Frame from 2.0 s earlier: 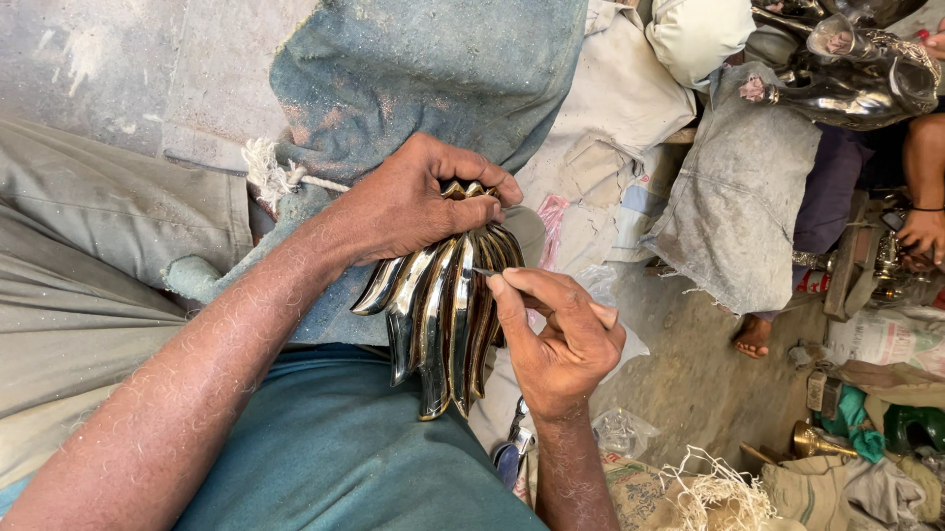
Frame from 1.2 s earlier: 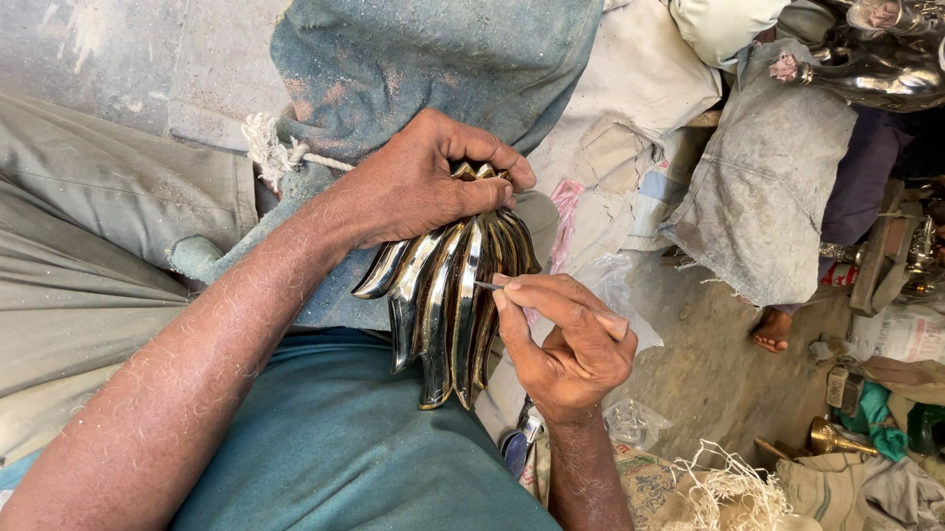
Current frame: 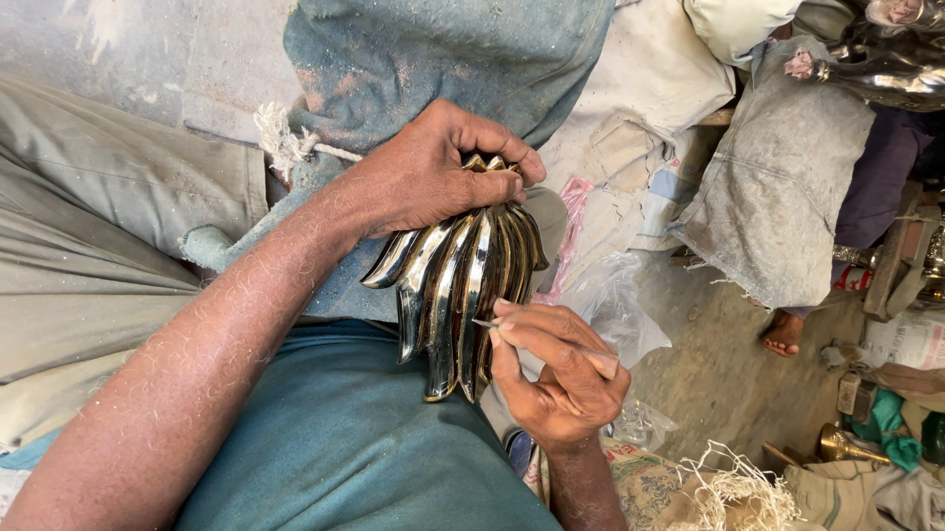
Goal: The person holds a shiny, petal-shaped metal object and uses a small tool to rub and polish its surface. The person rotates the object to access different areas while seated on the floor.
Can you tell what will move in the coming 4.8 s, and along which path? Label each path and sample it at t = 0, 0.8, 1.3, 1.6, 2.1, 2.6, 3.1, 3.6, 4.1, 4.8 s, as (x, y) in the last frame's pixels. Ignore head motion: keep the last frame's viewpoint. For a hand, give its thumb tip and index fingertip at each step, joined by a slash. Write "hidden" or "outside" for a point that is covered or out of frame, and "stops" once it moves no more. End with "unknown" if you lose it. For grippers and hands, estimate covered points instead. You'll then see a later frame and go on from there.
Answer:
shiny petal-shaped metal ornament: (459, 273) (451, 236) (462, 227) (458, 225) (455, 218) (458, 213) stops
small wooden-handled polishing tool: (543, 344) (585, 325) (598, 296) (597, 292) (594, 284) (596, 294) (589, 306) (577, 321) (593, 272) (590, 271)
left hand: (520, 188)/(535, 175) (514, 150)/(517, 143) (537, 150)/(531, 140) (533, 151)/(529, 141) (530, 142)/(527, 134) (532, 141)/(529, 131) (533, 141)/(533, 134) stops
right hand: (495, 336)/(509, 330) (543, 315)/(567, 309) (560, 290)/(577, 280) (559, 282)/(580, 275) (553, 274)/(579, 268) (555, 287)/(577, 285) (547, 306)/(571, 300) (534, 325)/(561, 322) (557, 256)/(580, 252) (550, 264)/(573, 258)

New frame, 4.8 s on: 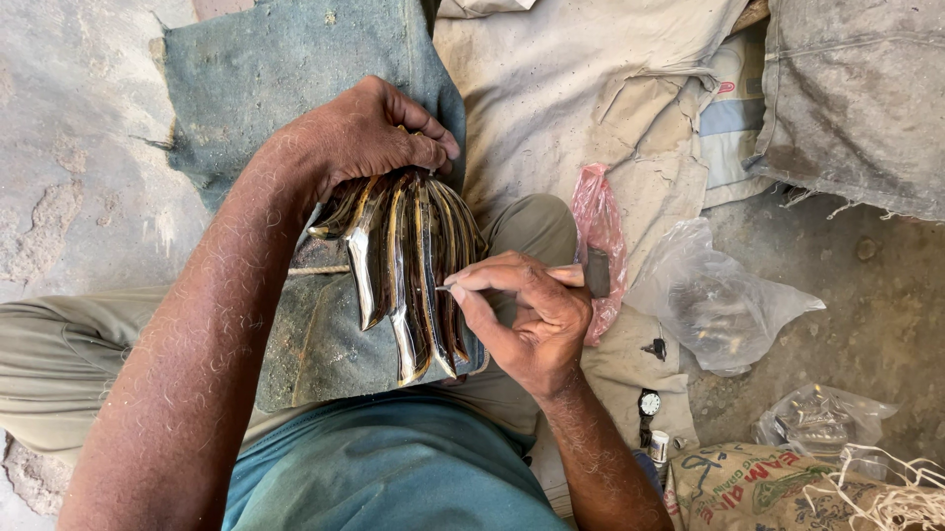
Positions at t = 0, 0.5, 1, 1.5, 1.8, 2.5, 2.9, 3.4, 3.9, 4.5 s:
small wooden-handled polishing tool: (509, 282) (512, 314) (501, 282) (502, 283) (502, 291) (503, 318) (506, 330) (508, 351) (522, 317) (532, 312)
left hand: (445, 166)/(447, 156) (446, 165)/(448, 155) (447, 168)/(449, 158) (447, 165)/(448, 158) (448, 164)/(449, 157) (448, 166)/(452, 157) (446, 165)/(452, 155) (443, 165)/(450, 153) (431, 156)/(438, 149) (396, 178)/(414, 163)
right hand: (460, 291)/(468, 279) (463, 316)/(473, 303) (448, 283)/(459, 272) (449, 285)/(458, 276) (451, 297)/(459, 292) (453, 315)/(461, 305) (454, 334)/(462, 325) (450, 357)/(462, 352) (503, 319)/(508, 305) (523, 300)/(530, 291)

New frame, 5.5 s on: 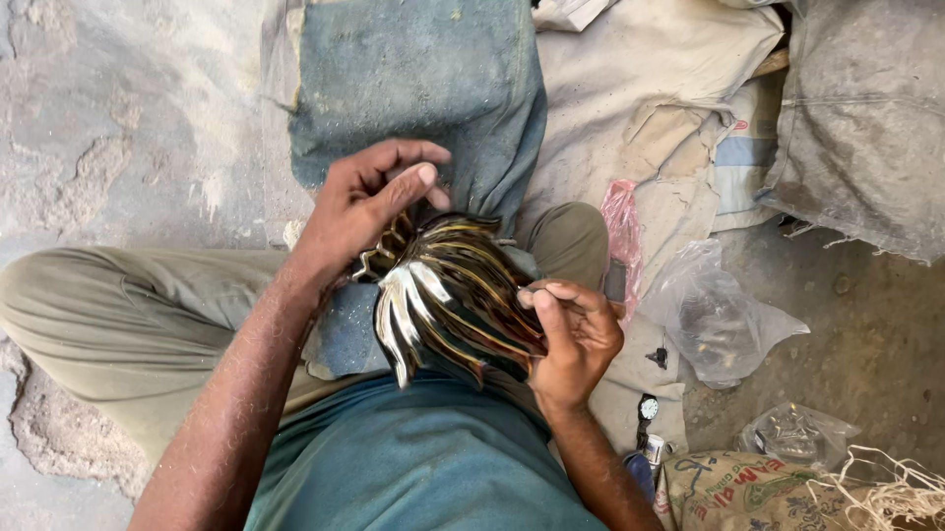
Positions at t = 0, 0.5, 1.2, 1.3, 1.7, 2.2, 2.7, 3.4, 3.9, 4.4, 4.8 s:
shiny petal-shaped metal ornament: (443, 292) (460, 290) (429, 301) (426, 303) (426, 308) (415, 310) (418, 312) (415, 307) (419, 309) stops
small wooden-handled polishing tool: (569, 301) (577, 315) (628, 349) (614, 343) (578, 325) (545, 302) (547, 308) (550, 337) (545, 306) (549, 319) (554, 352)
left hand: (431, 170)/(448, 155) (413, 220)/(400, 209) (420, 226)/(416, 205) (429, 224)/(424, 206) (445, 210)/(436, 207) (424, 212)/(416, 211) (430, 212)/(424, 209) (428, 204)/(419, 204) (429, 210)/(426, 206) (436, 210)/(429, 209) (451, 212)/(444, 215)
right hand: (545, 295)/(553, 289) (550, 304)/(564, 291) (601, 334)/(610, 330) (586, 338)/(591, 328) (539, 338)/(562, 315) (510, 309)/(520, 297) (510, 318)/(519, 309) (513, 352)/(530, 345) (504, 312)/(515, 296) (502, 326)/(517, 316) (507, 362)/(524, 352)

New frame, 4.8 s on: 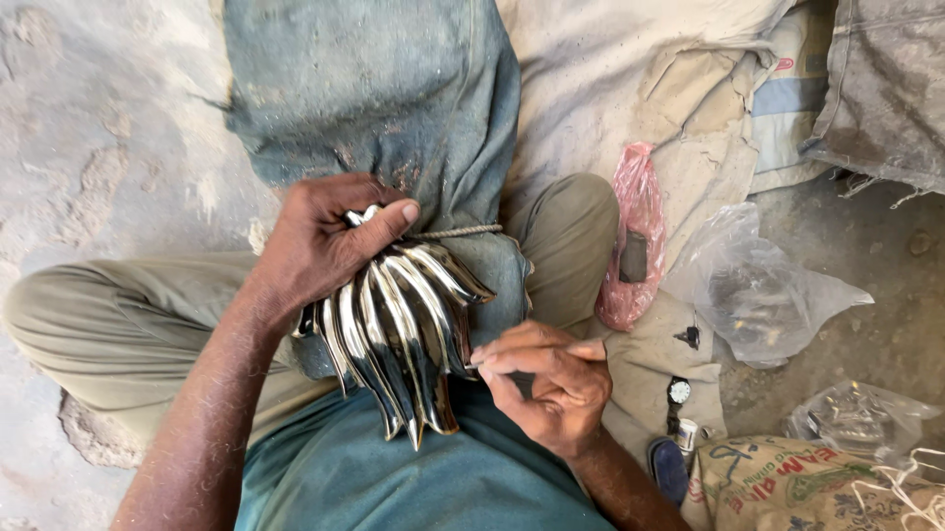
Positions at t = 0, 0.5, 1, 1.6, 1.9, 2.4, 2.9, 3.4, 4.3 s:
shiny petal-shaped metal ornament: (393, 322) (393, 343) (388, 351) (393, 352) (397, 349) (395, 340) stops
small wooden-handled polishing tool: (534, 357) (518, 281) (493, 259) (494, 259) (505, 268) (513, 283) (524, 315) (524, 325) (524, 377)
left hand: (406, 211)/(407, 213) (442, 213)/(423, 236) (447, 218)/(439, 233) (448, 216)/(435, 239) (446, 209)/(429, 232) (440, 201)/(430, 222) stops
right hand: (485, 369)/(496, 361) (478, 297)/(491, 264) (447, 284)/(454, 267) (452, 284)/(457, 265) (460, 291)/(466, 277) (469, 303)/(474, 292) (475, 322)/(485, 314) (479, 324)/(482, 316) (484, 363)/(488, 360)

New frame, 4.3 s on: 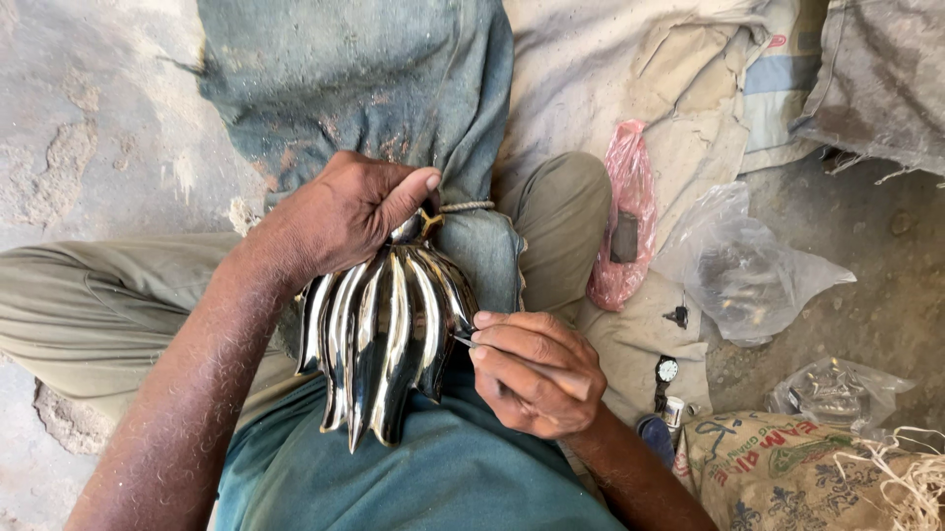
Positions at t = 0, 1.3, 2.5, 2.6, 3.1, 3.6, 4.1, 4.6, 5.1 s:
small wooden-handled polishing tool: (520, 363) (488, 247) (509, 309) (511, 316) (515, 343) (522, 359) (516, 274) (474, 213) (464, 206)
left hand: (435, 175)/(416, 204) (433, 185)/(419, 210) (434, 180)/(414, 206) (433, 179)/(415, 207) (432, 176)/(407, 207) (433, 180)/(413, 206) (432, 182)/(419, 197) (426, 184)/(399, 223) (426, 185)/(399, 231)
right hand: (478, 350)/(484, 347) (443, 270)/(441, 256) (465, 312)/(466, 304) (467, 321)/(467, 311) (469, 344)/(472, 335) (482, 359)/(482, 348) (467, 280)/(471, 270) (436, 239)/(434, 226) (424, 232)/(422, 219)

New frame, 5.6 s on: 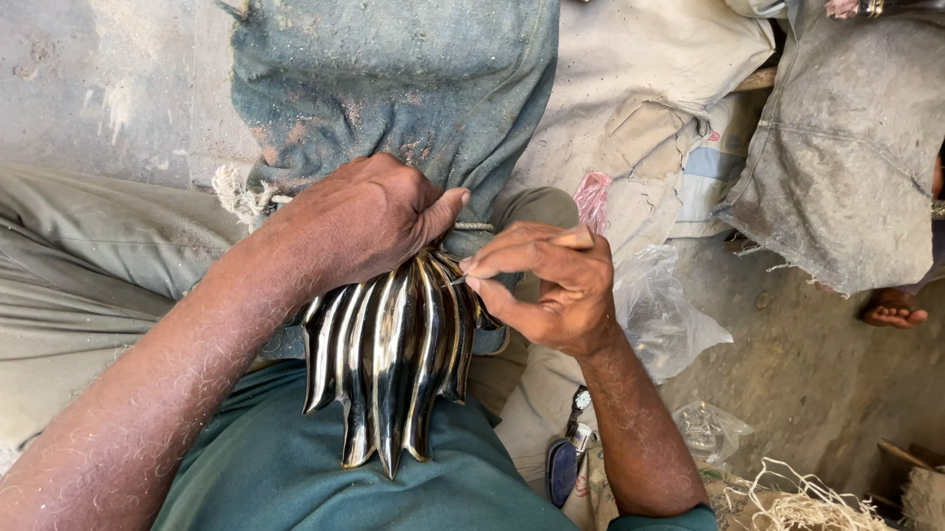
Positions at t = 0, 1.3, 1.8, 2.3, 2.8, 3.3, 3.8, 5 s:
shiny petal-shaped metal ornament: (388, 348) (392, 347) (398, 342) (395, 341) (396, 340) (399, 337) (404, 333) (401, 322)
small wooden-handled polishing tool: (520, 260) (529, 325) (531, 327) (523, 323) (524, 339) (526, 365) (518, 391) (502, 399)
left hand: (466, 202)/(415, 234) (464, 197)/(406, 233) (461, 190)/(412, 215) (461, 190)/(409, 215) (463, 190)/(410, 211) (462, 183)/(412, 209) (462, 183)/(415, 201) (462, 177)/(427, 182)
right hand: (476, 281)/(483, 273) (478, 320)/(490, 316) (480, 321)/(486, 313) (473, 318)/(476, 308) (475, 331)/(478, 322) (479, 357)/(481, 351) (471, 377)/(477, 374) (460, 406)/(454, 405)

